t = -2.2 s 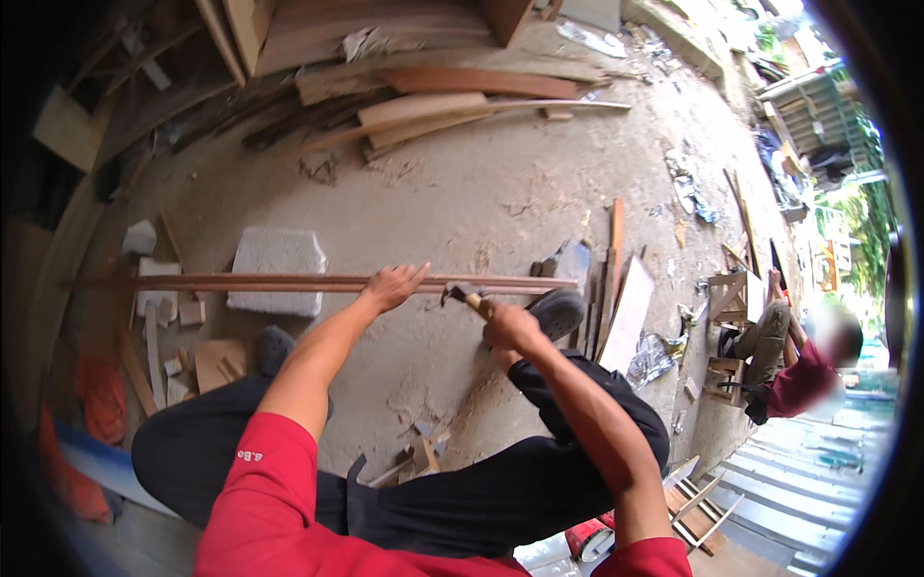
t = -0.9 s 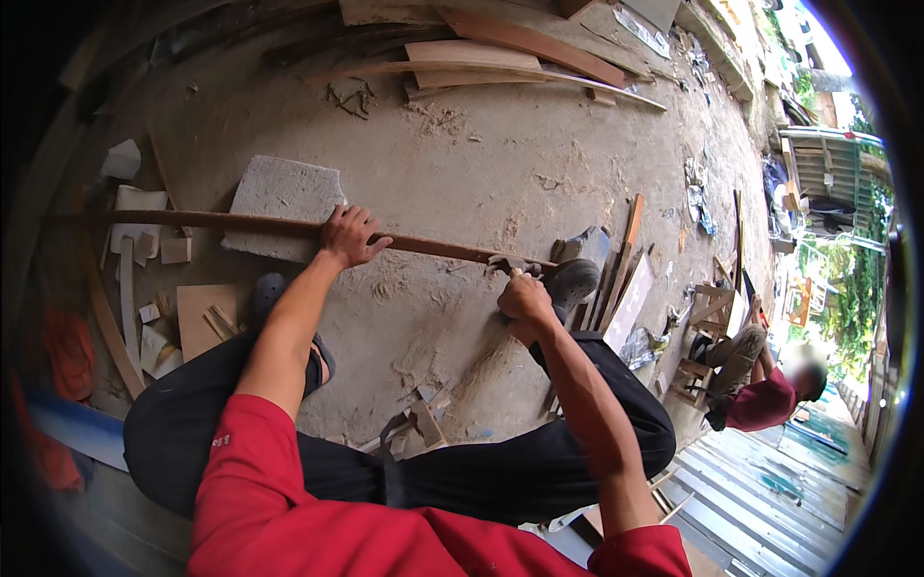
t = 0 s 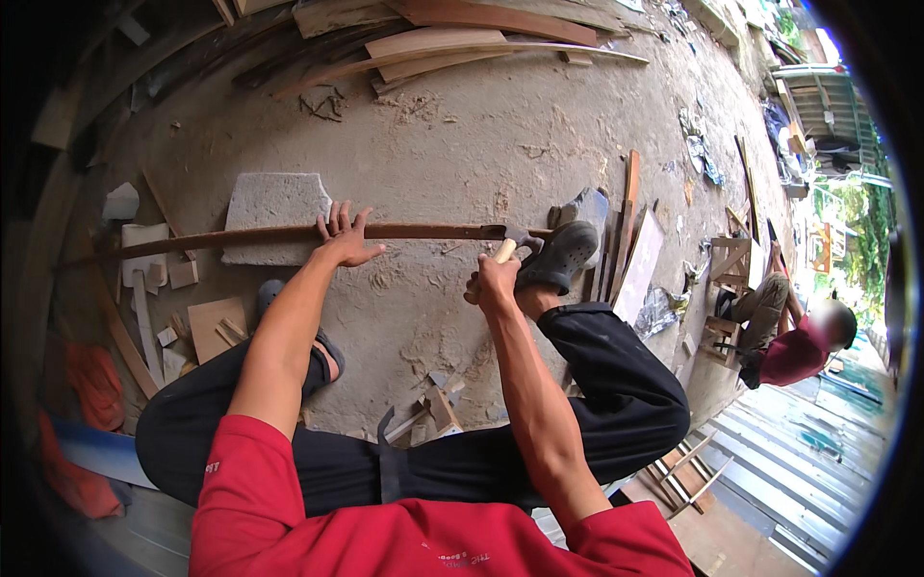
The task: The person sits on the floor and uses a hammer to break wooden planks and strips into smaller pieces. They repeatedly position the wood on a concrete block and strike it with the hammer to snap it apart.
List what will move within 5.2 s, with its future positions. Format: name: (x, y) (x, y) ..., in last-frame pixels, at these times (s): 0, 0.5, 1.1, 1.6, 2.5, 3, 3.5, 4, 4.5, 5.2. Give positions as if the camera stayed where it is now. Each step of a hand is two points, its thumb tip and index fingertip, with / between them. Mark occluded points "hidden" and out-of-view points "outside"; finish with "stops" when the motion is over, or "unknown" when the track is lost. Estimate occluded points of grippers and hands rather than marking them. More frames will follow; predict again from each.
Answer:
claw hammer with wooden handle: (505, 250) (483, 249) (501, 267) (487, 252) (493, 251) (499, 244) (518, 248) (551, 289) (512, 282) (487, 268)
long brown grooved wooden strip: (325, 232) (322, 232) (323, 231) (320, 229) (314, 230) (311, 231) (314, 229) (324, 252) (310, 248) (302, 226)
left hand: (384, 251)/(366, 210) (383, 253)/(364, 209) (383, 246)/(363, 207) (374, 230)/(343, 194) unknown
right hand: (480, 257)/(494, 256) (456, 259)/(475, 256) (500, 285)/(496, 272) (467, 261)/(476, 257) (480, 268)/(484, 258) (492, 260)/(497, 260) (515, 265)/(516, 259) (552, 323)/(543, 280) (508, 322)/(510, 273) (483, 294)/(482, 266)

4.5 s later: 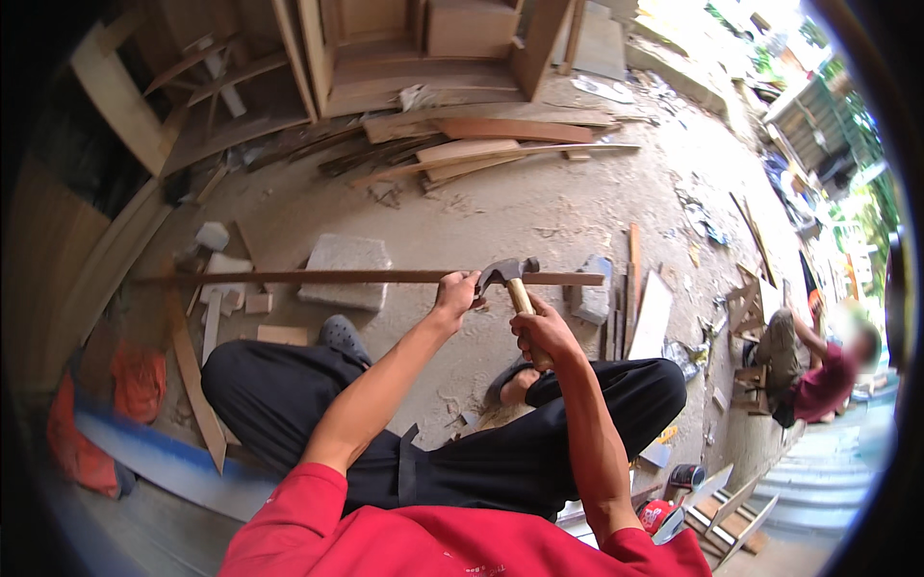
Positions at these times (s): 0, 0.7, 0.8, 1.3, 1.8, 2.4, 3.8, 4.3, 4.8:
claw hammer with wooden handle: (520, 296) (507, 303) (500, 302) (516, 291) (537, 283) (560, 276) (447, 271) (418, 276) (426, 279)
long brown grooved wooden strip: (378, 276) (368, 281) (368, 281) (369, 283) (408, 266) (438, 299) (424, 296) (406, 287) (407, 287)
left hand: (480, 274)/(484, 281) (397, 237)/(385, 241) (390, 246)/(378, 259) (386, 267)/(386, 287) (457, 251)/(453, 264) (500, 304)/(494, 304) (397, 296)/(390, 268) stops
right hand: (517, 322)/(519, 294) (503, 320)/(504, 305) (500, 321)/(501, 303) (510, 308)/(515, 287) (532, 304)/(543, 276) (550, 295)/(561, 271) (463, 290)/(460, 274) (435, 285)/(426, 272) (449, 286)/(436, 273)

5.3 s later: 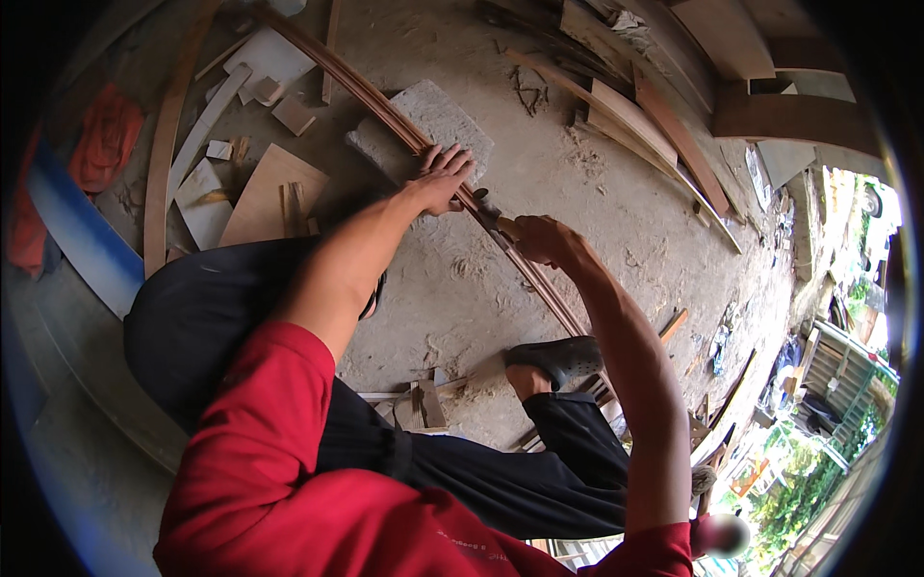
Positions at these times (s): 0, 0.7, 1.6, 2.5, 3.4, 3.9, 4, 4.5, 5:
claw hammer with wooden handle: (504, 225) (521, 230) (524, 303) (535, 311) (555, 328) (524, 311) (516, 306) (485, 281) (506, 287)
long brown grooved wooden strip: (474, 206) (488, 213) (508, 243) (493, 230) (530, 285) (515, 273) (512, 270) (500, 257) (502, 259)
left hand: (456, 209)/(469, 162) (462, 205)/(477, 165) (470, 257)/(472, 265) (408, 149)/(407, 137) (476, 247)/(489, 236) (449, 207)/(437, 150) stops
right hand: (520, 244)/(507, 231) (536, 263)/(541, 260) (505, 324)/(509, 307) (517, 328)/(520, 318) (540, 343)/(546, 327) (527, 304)/(520, 301) (514, 298)/(512, 297) (454, 276)/(466, 276) (484, 297)/(497, 294)

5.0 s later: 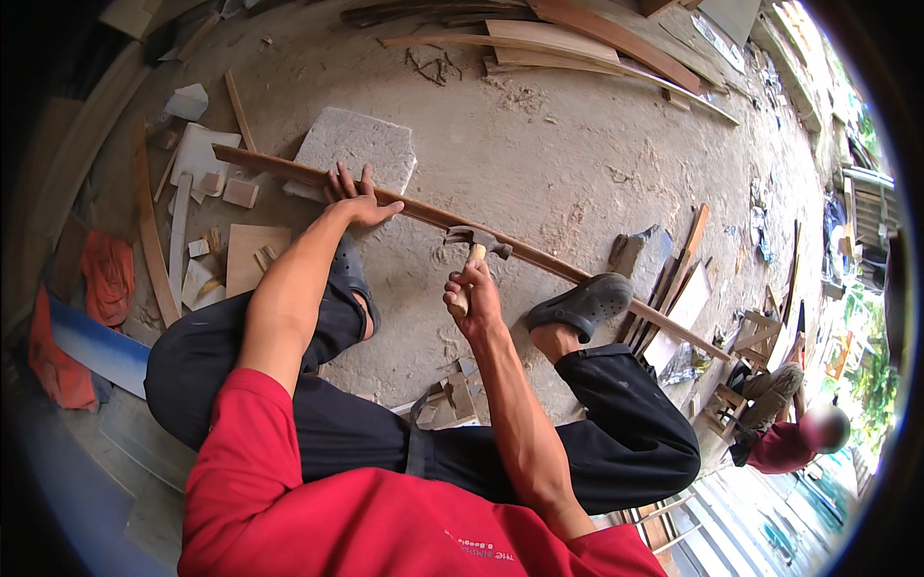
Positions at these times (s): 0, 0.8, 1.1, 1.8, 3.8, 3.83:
claw hammer with wooden handle: (475, 257) (483, 260) (493, 264) (532, 279) (515, 306) (520, 307)
long brown grooved wooden strip: (472, 231) (477, 233) (470, 229) (476, 235) (548, 260) (552, 263)
right hand: (457, 275)/(470, 268) (470, 285)/(483, 274) (485, 291)/(498, 280) (536, 323)/(547, 308) (502, 350)/(501, 345) (505, 350)/(504, 344)

